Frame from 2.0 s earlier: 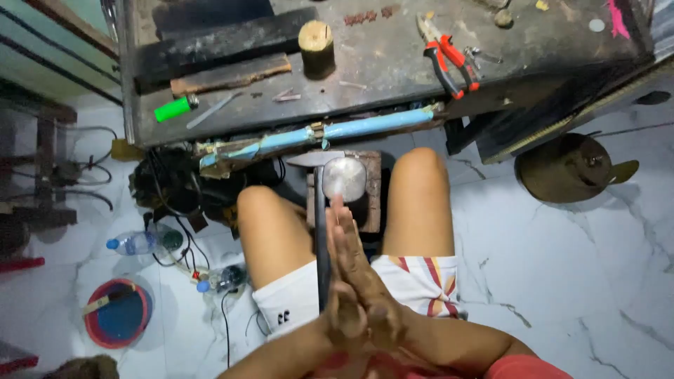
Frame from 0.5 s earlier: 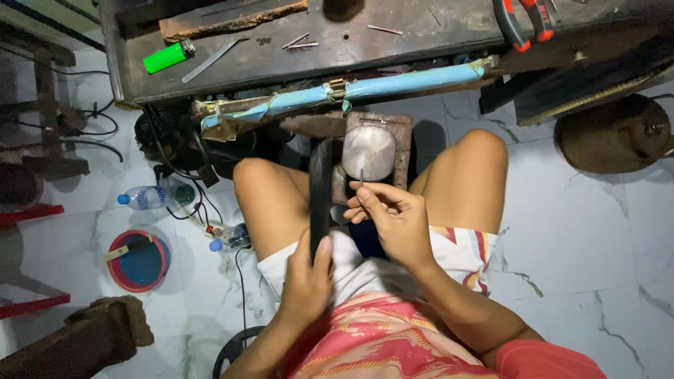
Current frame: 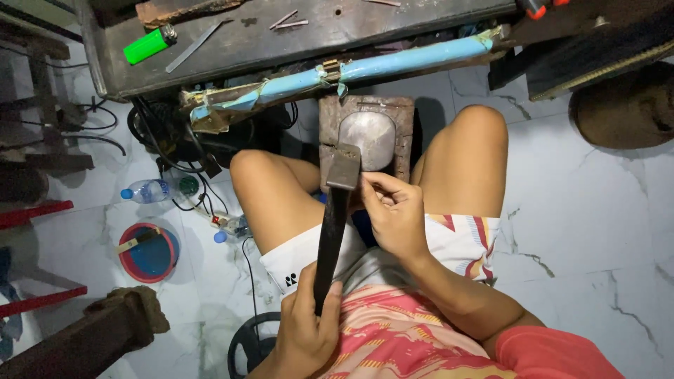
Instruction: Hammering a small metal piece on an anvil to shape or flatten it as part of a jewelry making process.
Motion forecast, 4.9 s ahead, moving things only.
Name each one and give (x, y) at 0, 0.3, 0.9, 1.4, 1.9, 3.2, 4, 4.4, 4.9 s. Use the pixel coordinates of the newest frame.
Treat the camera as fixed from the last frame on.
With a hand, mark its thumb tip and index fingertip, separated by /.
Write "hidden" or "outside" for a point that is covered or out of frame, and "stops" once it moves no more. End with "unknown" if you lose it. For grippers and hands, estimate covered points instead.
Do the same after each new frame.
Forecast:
hammer with black handle: (335, 216) (335, 219) (341, 225) (333, 222) (301, 279) (338, 217) (307, 283) (295, 285) (338, 218)
left hand: (333, 286)/(330, 265) (337, 278)/(334, 260) (343, 289)/(337, 290) (340, 294)/(330, 307) (338, 329)/(318, 301) (341, 293)/(333, 299) (341, 301)/(332, 307) (342, 303)/(328, 289) (340, 294)/(329, 305)
right hand: (361, 180)/(351, 177) (362, 189)/(348, 184) (364, 187)/(350, 185) (355, 193)/(346, 201) (360, 182)/(356, 195) (363, 186)/(347, 185) (361, 183)/(349, 187) (360, 183)/(358, 197) (362, 183)/(355, 192)

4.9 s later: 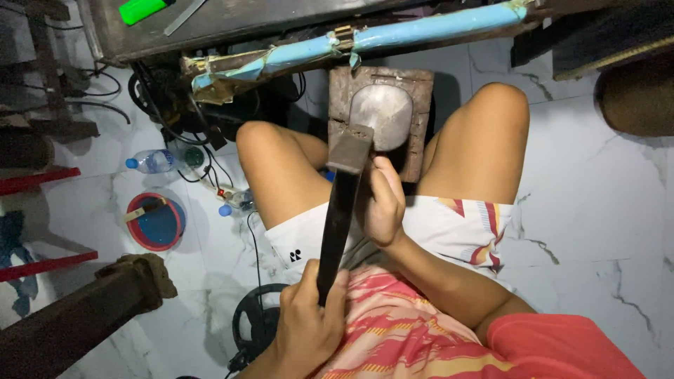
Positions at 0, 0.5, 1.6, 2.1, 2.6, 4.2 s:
hammer with black handle: (342, 202) (319, 261) (339, 207) (324, 236) (332, 208) (348, 207)

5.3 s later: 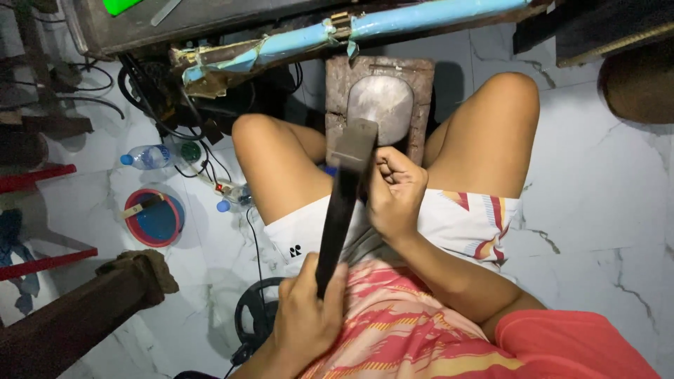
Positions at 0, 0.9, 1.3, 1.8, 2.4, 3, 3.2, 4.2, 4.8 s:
hammer with black handle: (343, 200) (339, 215) (341, 198) (321, 231) (328, 213) (335, 209) (344, 205) (345, 192) (345, 192)
left hand: (340, 276)/(328, 282) (335, 290)/(322, 303) (340, 276)/(327, 285) (340, 293)/(320, 303) (340, 289)/(328, 283) (341, 275)/(329, 280) (342, 275)/(328, 284) (343, 266)/(330, 278) (342, 267)/(333, 277)
right hand: (371, 160)/(360, 168) (370, 158)/(361, 169) (373, 157)/(363, 173) (370, 160)/(361, 173) (372, 160)/(363, 173) (373, 161)/(367, 177) (374, 164)/(361, 172) (375, 160)/(370, 180) (376, 167)/(371, 185)

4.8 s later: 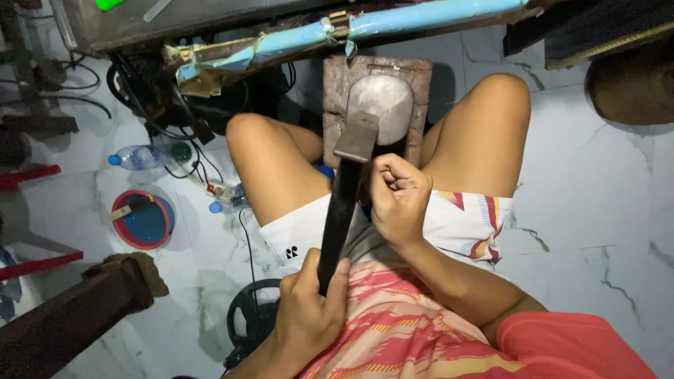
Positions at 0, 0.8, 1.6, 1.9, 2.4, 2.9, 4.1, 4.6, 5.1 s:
hammer with black handle: (345, 195) (320, 218) (339, 215) (322, 244) (337, 205) (331, 221) (329, 185) stops
left hand: (343, 270)/(333, 280) (340, 288)/(329, 289) (325, 268)/(317, 279) (339, 287)/(329, 292) (340, 283)/(317, 281) (338, 290)/(329, 276) (333, 230)/(326, 239) stops
right hand: (376, 169)/(372, 188) (372, 172)/(361, 179) (372, 161)/(370, 181) (368, 160)/(363, 176) (372, 159)/(366, 175) (369, 161)/(363, 174) (364, 153)/(363, 168) (368, 154)/(369, 167) (376, 154)/(368, 161)

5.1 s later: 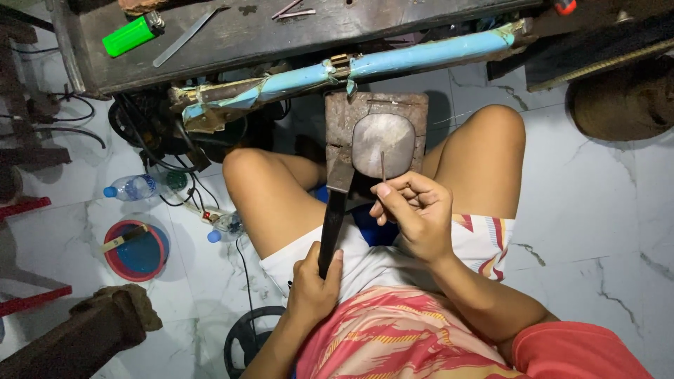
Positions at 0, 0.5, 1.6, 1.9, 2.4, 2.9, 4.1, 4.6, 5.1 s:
hammer with black handle: (335, 208) (335, 206) (348, 230) (312, 269) (332, 249) (343, 251) (321, 298) (297, 304) (339, 222)
small thin metal rod: (383, 168) (385, 178) (379, 177) (377, 176) (375, 177) (380, 169) (373, 174) (374, 180) hidden
left hand: (340, 254)/(330, 268) (343, 261)/(340, 241) (350, 293)/(349, 279) (336, 334)/(330, 305) (351, 331)/(351, 323) (353, 334)/(337, 339) (347, 309)/(339, 319) (352, 296)/(345, 311) (341, 296)/(335, 308)
right hand: (381, 186)/(374, 192) (386, 188)/(402, 162) (378, 200)/(378, 219) (374, 193)/(367, 205) (369, 194)/(371, 208) (372, 194)/(371, 208) (370, 195)/(366, 208) (373, 194)/(367, 209) (378, 193)/(378, 212)

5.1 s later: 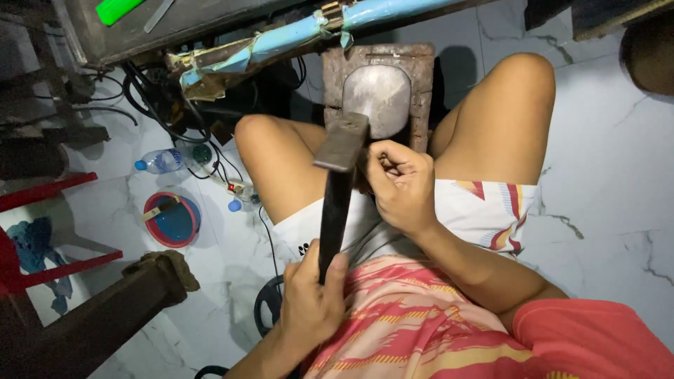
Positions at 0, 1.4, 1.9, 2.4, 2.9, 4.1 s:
hammer with black handle: (337, 189) (338, 203) (333, 208) (330, 205) (339, 217) (315, 220)
left hand: (338, 263)/(334, 275) (341, 277)/(335, 287) (345, 281)/(339, 284) (342, 263)/(336, 274) (339, 278)/(329, 272) (339, 288)/(328, 267)

